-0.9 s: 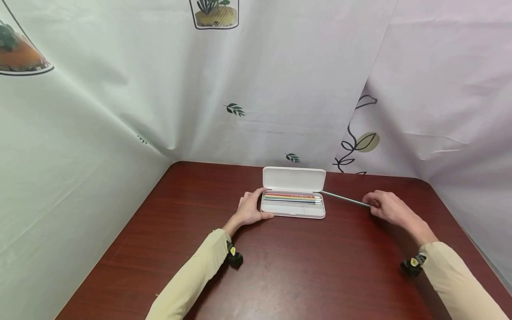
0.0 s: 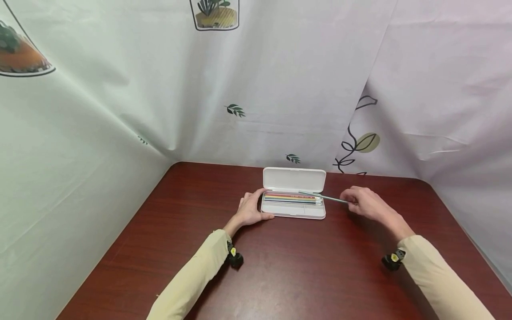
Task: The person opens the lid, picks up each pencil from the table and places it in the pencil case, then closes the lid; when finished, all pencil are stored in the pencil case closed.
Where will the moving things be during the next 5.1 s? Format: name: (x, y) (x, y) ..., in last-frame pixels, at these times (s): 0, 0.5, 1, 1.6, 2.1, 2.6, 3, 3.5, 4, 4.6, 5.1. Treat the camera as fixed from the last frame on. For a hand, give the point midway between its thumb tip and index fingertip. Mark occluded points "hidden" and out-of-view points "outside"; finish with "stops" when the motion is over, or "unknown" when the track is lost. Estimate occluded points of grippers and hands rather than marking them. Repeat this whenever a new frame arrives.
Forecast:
green pencil: (326, 197) (308, 197) (295, 196) (292, 198) stops
right hand: (346, 205) (331, 203) (318, 202) (311, 202) (307, 202) (316, 194) (326, 176) (322, 167) (318, 167) (318, 168) (317, 173)

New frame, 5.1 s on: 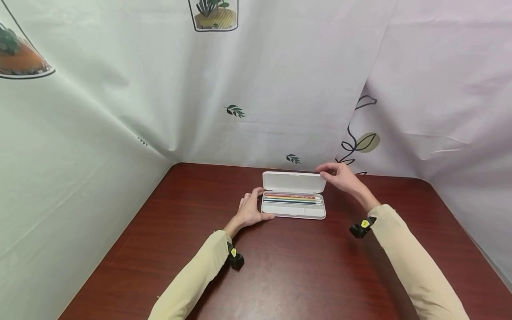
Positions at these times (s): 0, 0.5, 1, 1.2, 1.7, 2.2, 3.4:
left hand: (266, 204) (265, 203) (265, 202) (265, 202) (262, 193) (268, 192) (269, 208)
right hand: (317, 173) (319, 180) (318, 190) (318, 192) (318, 194) (318, 196) (316, 211)

